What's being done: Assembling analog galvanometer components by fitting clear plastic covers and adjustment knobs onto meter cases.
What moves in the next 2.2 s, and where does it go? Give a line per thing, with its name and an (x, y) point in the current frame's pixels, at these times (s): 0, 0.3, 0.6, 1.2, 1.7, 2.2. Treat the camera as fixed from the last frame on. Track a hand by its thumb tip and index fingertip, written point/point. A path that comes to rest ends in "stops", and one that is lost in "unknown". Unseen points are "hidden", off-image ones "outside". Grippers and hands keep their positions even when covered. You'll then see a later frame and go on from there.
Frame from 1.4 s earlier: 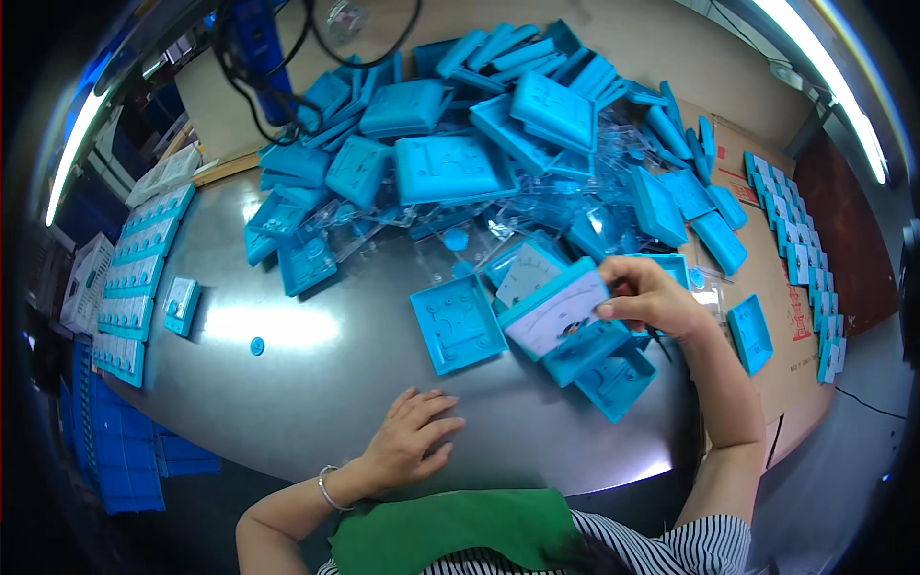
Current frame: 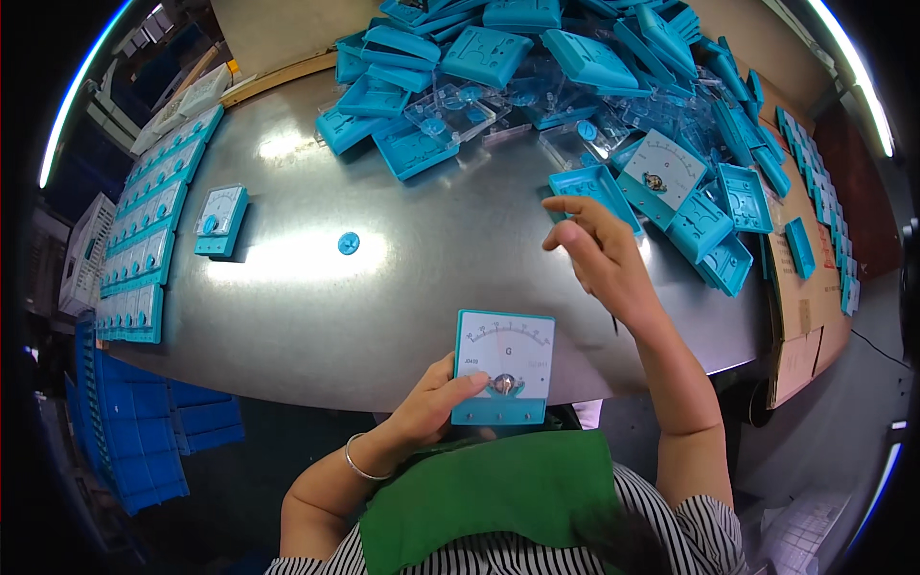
teal galvanometer with white dial: (503, 367) (502, 357) (508, 363) (507, 375) (507, 380) (449, 356)
small black screwdriver: (607, 305) (566, 333) (559, 356) (617, 346) hidden hidden
left hand: (489, 379)/(502, 355) (497, 376)/(499, 350) (504, 380)/(506, 354) (490, 381)/(506, 364) (459, 349)/(505, 363) (454, 391)/(458, 362)
right hand: (543, 245)/(545, 216) (593, 227)/(561, 187) (598, 280)/(579, 255) (601, 282)/(583, 268) (533, 348)/(531, 328) (588, 268)/(594, 250)

